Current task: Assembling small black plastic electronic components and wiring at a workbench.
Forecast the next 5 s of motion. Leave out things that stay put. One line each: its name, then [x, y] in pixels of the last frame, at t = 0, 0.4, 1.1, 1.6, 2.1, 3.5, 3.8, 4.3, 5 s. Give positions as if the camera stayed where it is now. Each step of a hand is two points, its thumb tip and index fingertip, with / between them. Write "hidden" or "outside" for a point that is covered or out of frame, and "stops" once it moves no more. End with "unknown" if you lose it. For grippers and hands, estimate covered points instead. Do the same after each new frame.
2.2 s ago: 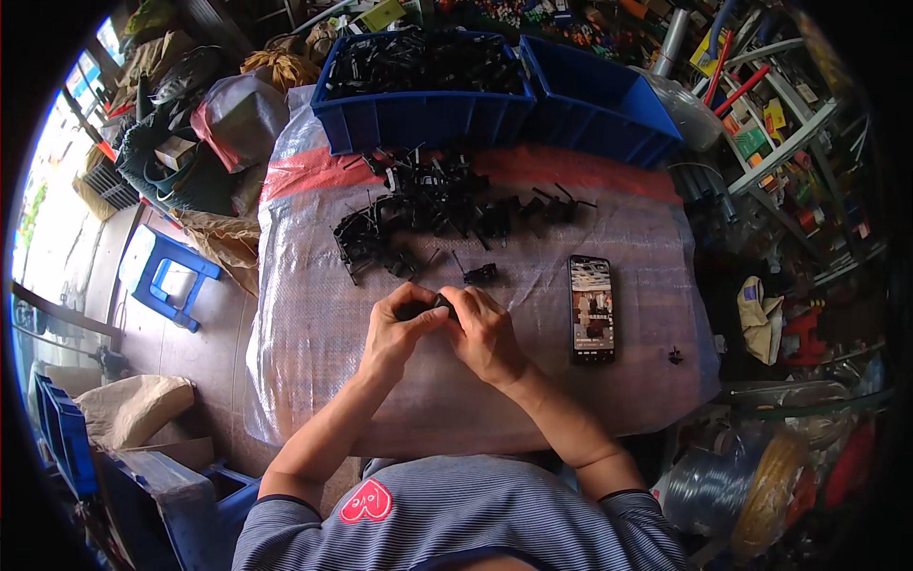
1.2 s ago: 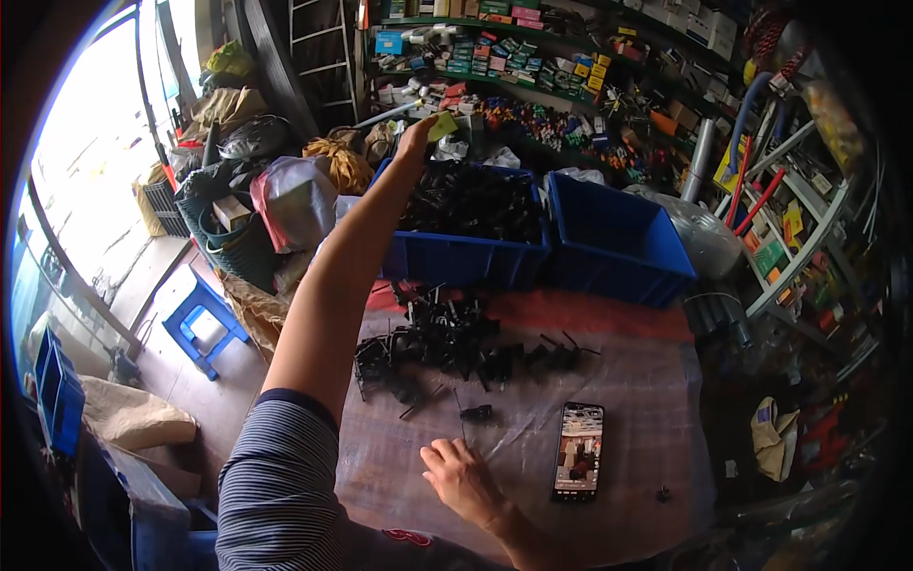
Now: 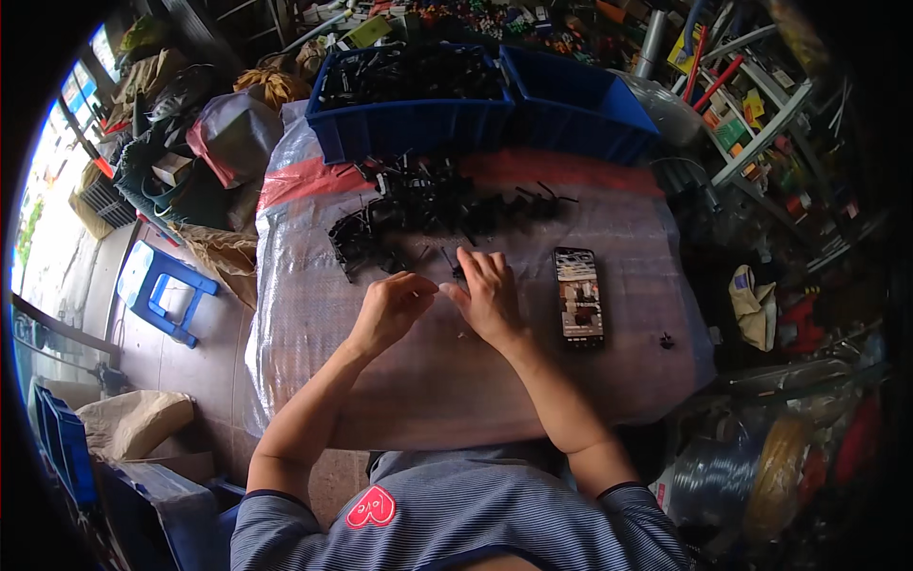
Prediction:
black plastic part with wire leads: [461, 271] [441, 288] [438, 301] [438, 302] [446, 307] hidden hidden hidden hidden
black plastic part with wire leads: hidden hidden hidden hidden hidden [438, 287] [441, 289] [440, 306] [446, 309]
left hand: [428, 296]/[432, 291] [432, 294]/[435, 278] [438, 308]/[434, 289] [430, 302]/[423, 289] [442, 306]/[438, 309] [426, 285]/[425, 284] [433, 295]/[433, 293] [438, 313]/[435, 299] [442, 302]/[441, 307]
right hand: [452, 279]/[457, 261] [458, 286]/[454, 276] [451, 296]/[446, 293] [448, 307]/[445, 292] [446, 318]/[444, 289] [456, 281]/[462, 244] [458, 285]/[455, 265] [455, 300]/[449, 300] [447, 319]/[444, 290]

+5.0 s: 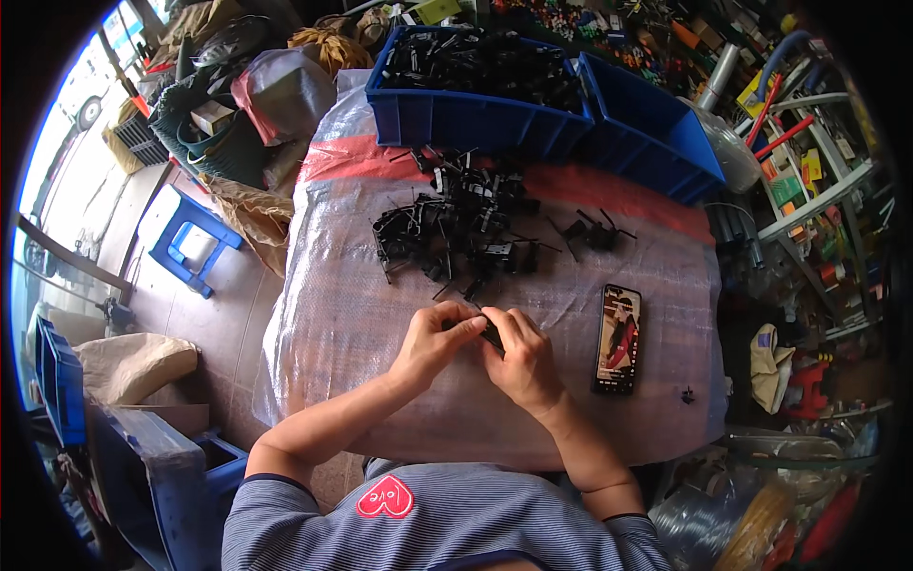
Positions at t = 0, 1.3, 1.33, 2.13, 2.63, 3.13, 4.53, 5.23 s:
black plastic part with wire leads: hidden [500, 316] [500, 317] [488, 322] [488, 323] [424, 250] hidden hidden
black plastic part with wire leads: [524, 257] [524, 257] [524, 257] [524, 257] [524, 257] [536, 256] [504, 311] [496, 319]
left hand: [485, 321]/[482, 324] [478, 318]/[473, 311] [479, 319]/[474, 312] [482, 330]/[473, 317] [485, 327]/[477, 323] [421, 221]/[421, 222] [479, 311]/[480, 303] [476, 321]/[477, 308]
right hand: [485, 338]/[489, 309] [522, 303]/[521, 287] [521, 303]/[520, 287] [504, 322]/[493, 321] [489, 335]/[489, 309] [546, 274]/[535, 250] [513, 307]/[516, 290] [495, 331]/[492, 314]

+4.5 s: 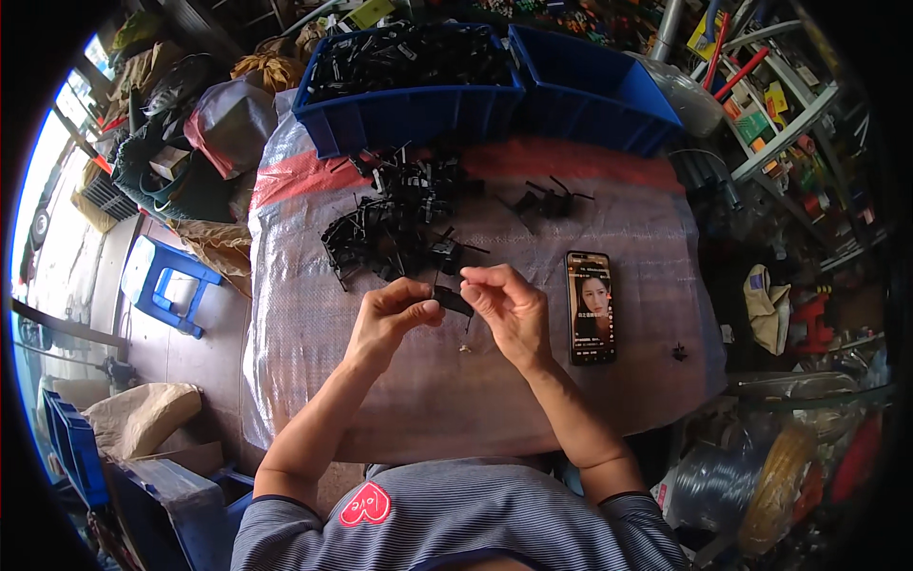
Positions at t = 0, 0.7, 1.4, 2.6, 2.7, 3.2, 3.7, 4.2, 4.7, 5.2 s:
black plastic part with wire leads: [526, 203] [526, 203] [526, 203] [526, 203] [478, 313] [439, 298] [448, 305] [443, 302] [445, 315] [394, 300]
left hand: [434, 304]/[435, 295] [432, 314]/[430, 301] [451, 322]/[444, 320] [407, 286]/[413, 280] [413, 290]/[419, 283] [428, 302]/[430, 289] [433, 309]/[436, 299] [429, 306]/[427, 298] [443, 312]/[442, 317] [391, 280]/[391, 274]
right hand: [465, 294]/[466, 275] [452, 321]/[448, 304] [455, 323]/[452, 302] [497, 284]/[505, 279] [479, 297]/[501, 289] [460, 302]/[472, 272] [461, 303]/[461, 280] [449, 324]/[447, 299] [448, 328]/[446, 300] [534, 197]/[547, 183]

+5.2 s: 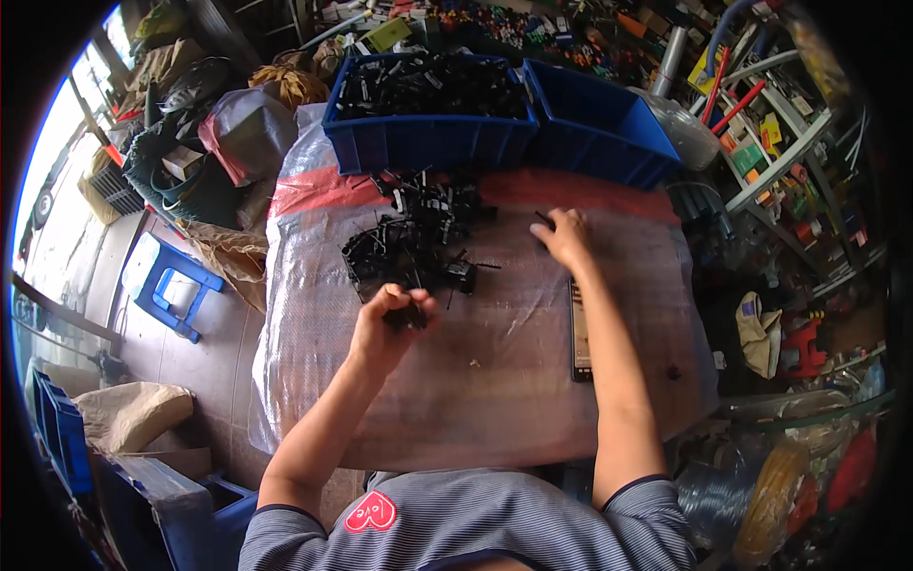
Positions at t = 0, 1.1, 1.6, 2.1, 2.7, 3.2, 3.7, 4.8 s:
black plastic part with wire leads: [551, 223] [464, 317] [456, 319] [453, 327] [405, 324] hidden hidden hidden
black plastic part with wire leads: [569, 233] [569, 233] [569, 233] [569, 233] [516, 275] [464, 317] [457, 325] [455, 323]
left hand: [406, 295]/[406, 290] [452, 329]/[446, 321] [438, 320]/[436, 311] [450, 329]/[448, 330] [412, 307]/[412, 294] [457, 333]/[455, 328] [452, 338]/[449, 322] [441, 318]/[439, 315]
right hand: [541, 224]/[554, 211] [473, 314]/[471, 300] [459, 333]/[456, 317] [455, 343]/[457, 315] [505, 281]/[507, 256] [474, 310]/[481, 284] [470, 324]/[462, 317] [473, 362]/[467, 315]

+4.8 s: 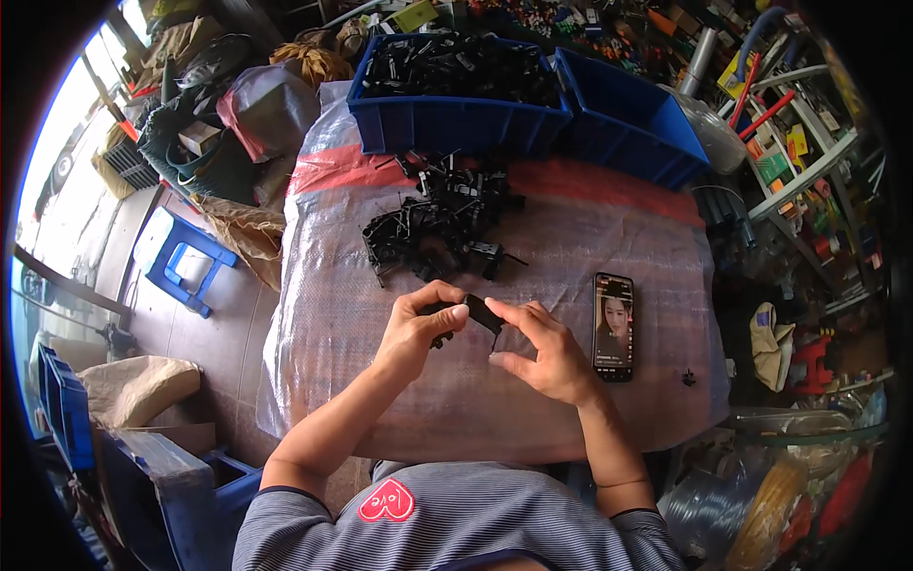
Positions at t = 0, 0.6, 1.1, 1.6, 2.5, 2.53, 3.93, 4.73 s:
black plastic part with wire leads: [482, 314] [487, 331] [475, 311] [390, 217] hidden hidden hidden hidden
black plastic part with wire leads: [489, 266] [489, 266] [489, 266] [496, 289] [507, 295] [505, 296] [481, 309] hidden
left hand: [466, 307]/[463, 304] [473, 317]/[475, 324] [472, 318]/[469, 312] [401, 181]/[397, 176] [485, 297]/[499, 253] [488, 312]/[503, 270] [466, 302]/[465, 307] [446, 286]/[433, 292]
right hand: [496, 355]/[493, 306] [488, 354]/[484, 309] [480, 321]/[476, 297] [496, 313]/[489, 291] [513, 307]/[511, 282] [508, 313]/[505, 287] [477, 357]/[482, 299] [483, 311]/[473, 271]

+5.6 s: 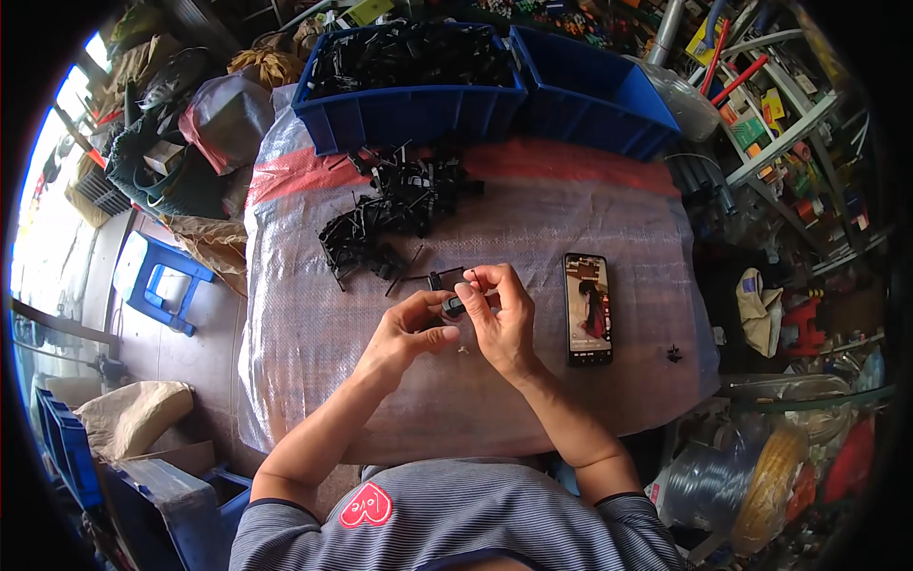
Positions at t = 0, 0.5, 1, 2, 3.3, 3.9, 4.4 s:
black plastic part with wire leads: [454, 305] [442, 305] [421, 307] [420, 302] [358, 306] hidden hidden
black plastic part with wire leads: [435, 281] [435, 281] [435, 281] [435, 281] [453, 281] [438, 297] [436, 303]
left hand: [456, 328]/[454, 301] [439, 310]/[436, 306] [439, 315]/[431, 297] [410, 292]/[410, 294] [366, 272]/[384, 254] [439, 311]/[439, 302] [435, 317]/[434, 292]
right hand: [461, 287]/[472, 273] [453, 298]/[450, 276] [451, 304]/[441, 289] [436, 333]/[431, 299] [441, 278]/[448, 276] [447, 288]/[448, 278] [452, 294]/[442, 293]

